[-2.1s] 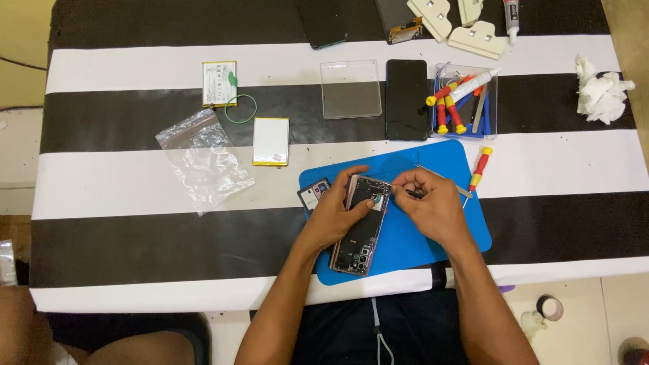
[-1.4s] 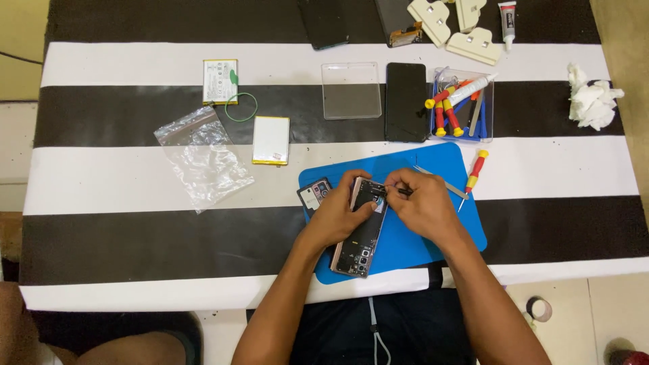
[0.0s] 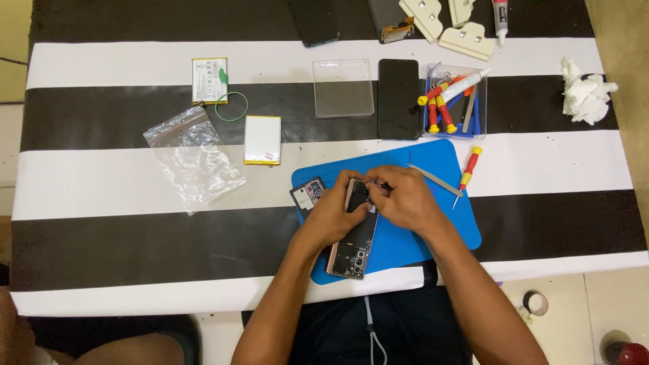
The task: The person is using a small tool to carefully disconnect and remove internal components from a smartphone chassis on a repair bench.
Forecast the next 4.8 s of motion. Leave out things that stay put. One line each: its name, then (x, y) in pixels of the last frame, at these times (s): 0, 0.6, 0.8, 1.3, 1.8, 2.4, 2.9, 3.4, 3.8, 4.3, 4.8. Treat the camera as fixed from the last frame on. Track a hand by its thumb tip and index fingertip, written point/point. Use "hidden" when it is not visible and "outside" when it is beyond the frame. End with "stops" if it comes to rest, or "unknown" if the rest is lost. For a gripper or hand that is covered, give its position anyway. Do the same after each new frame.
right hand: (370, 181)/(362, 179) (367, 180)/(358, 176) (374, 181)/(365, 177) (370, 181)/(359, 178) (366, 181)/(357, 178) (404, 184)/(391, 174) (417, 183)/(407, 180) (420, 189)/(409, 164) (382, 182)/(375, 183) (365, 181)/(362, 180) (365, 182)/(361, 183)

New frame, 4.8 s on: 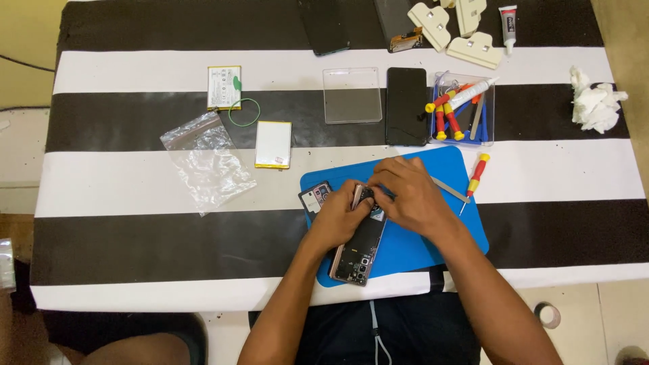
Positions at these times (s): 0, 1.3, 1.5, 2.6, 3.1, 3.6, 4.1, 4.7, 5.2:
opened smartphone chassis: (358, 235) (361, 235) (361, 235) (361, 236) (361, 237) (362, 236) (362, 236) (367, 234) (371, 233)
thin black-handled tool: (385, 191) (407, 208) (404, 208) (396, 204) hidden hidden hidden (421, 205) (424, 206)
left hand: (370, 200)/(367, 194) (372, 198)/(366, 192) (372, 198)/(367, 193) (372, 198)/(363, 192) (373, 199)/(365, 194) (374, 199)/(364, 194) (373, 200)/(364, 197) (384, 196)/(369, 178) (388, 206)/(393, 190)
right hand: (372, 186)/(369, 186) (400, 197)/(395, 199) (397, 196)/(391, 199) (389, 192)/(383, 196) (375, 186)/(371, 191) (380, 178)/(373, 197) (380, 179)/(363, 189) (413, 198)/(402, 193) (422, 197)/(409, 194)

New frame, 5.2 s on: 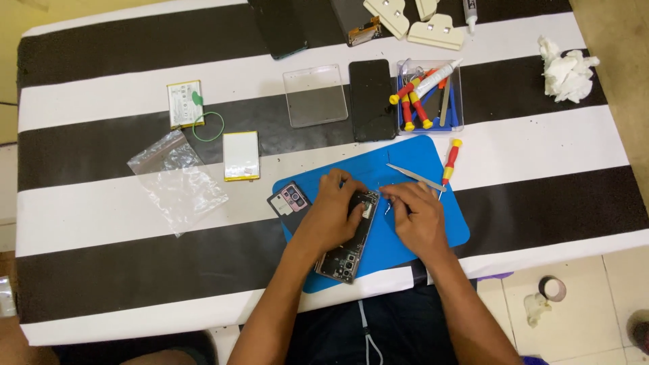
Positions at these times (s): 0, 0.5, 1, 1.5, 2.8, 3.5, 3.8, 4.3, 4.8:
thin black-handled tool: (396, 202) (398, 202) (397, 205) (397, 208) (396, 209) (395, 216) (394, 220) (389, 226) (391, 228)
right hand: (394, 193)/(380, 192) (386, 191)/(383, 199) (387, 195)/(382, 198) (387, 198)/(381, 202) (385, 199)/(378, 204) (384, 206)/(377, 209) (383, 211)/(375, 213) (378, 217)/(374, 220) (380, 217)/(375, 220)

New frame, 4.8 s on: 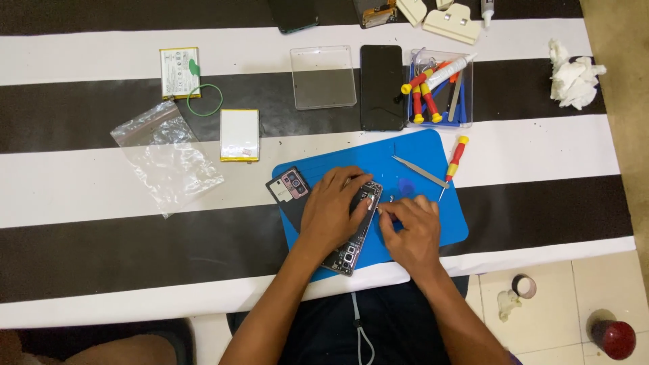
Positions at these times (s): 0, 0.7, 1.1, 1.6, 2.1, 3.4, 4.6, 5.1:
thin black-handled tool: (394, 220) (395, 206) (397, 201) (395, 203) (388, 225) (391, 220) (404, 196) (403, 190)
right hand: (383, 209)/(378, 211) (388, 193)/(382, 197) (389, 187)/(383, 190) (388, 191)/(381, 195) (382, 214)/(375, 214) (382, 209)/(378, 213) (395, 190)/(387, 189) (406, 188)/(401, 187)

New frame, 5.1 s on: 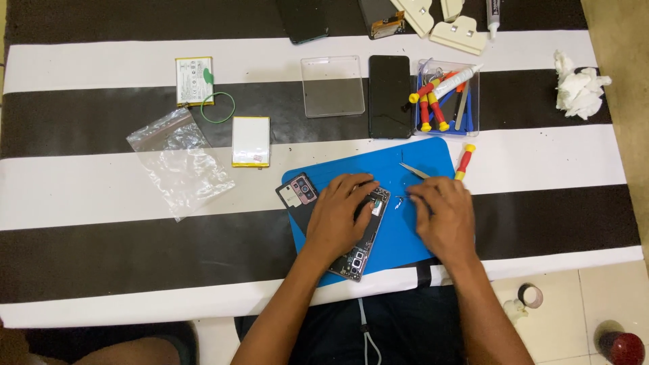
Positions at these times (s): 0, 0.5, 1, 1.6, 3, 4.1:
thin black-handled tool: (414, 198) (424, 186) stops
metal tweezers: (427, 177) (439, 181) (412, 209) (411, 202) (405, 215) (404, 224)
right hand: (413, 196)/(408, 194) (434, 183)/(443, 177) (403, 208)/(400, 197) (398, 194)/(391, 194) (399, 212)/(390, 211) (398, 221)/(383, 222)

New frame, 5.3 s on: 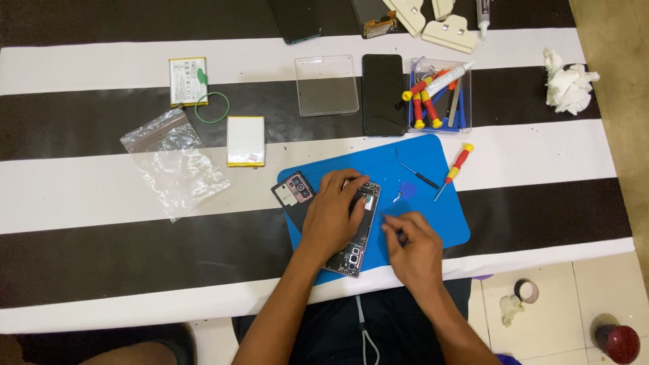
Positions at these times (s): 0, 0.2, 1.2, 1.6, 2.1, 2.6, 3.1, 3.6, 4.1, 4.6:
metal tweezers: (402, 234) (417, 226) (418, 182) (395, 185) (351, 140) (345, 153) stops
blue plastic pry pick: (408, 190) (408, 190) (408, 190) (408, 190) (408, 190) (408, 190) (390, 195) (391, 194) (388, 201) (384, 206)
left hand: (362, 199)/(367, 178) (362, 199)/(367, 179) (360, 195)/(366, 177) (379, 191)/(389, 186) (336, 155)/(338, 149) (365, 197)/(370, 180) stops
right hand: (384, 225)/(384, 219) (400, 217)/(403, 208) (411, 173)/(411, 170) (416, 176)/(414, 176) (456, 163)/(443, 179) (412, 190)/(411, 178) (384, 196)/(385, 195) (385, 194)/(385, 196) (383, 201)/(382, 205) (381, 204)/(380, 211)

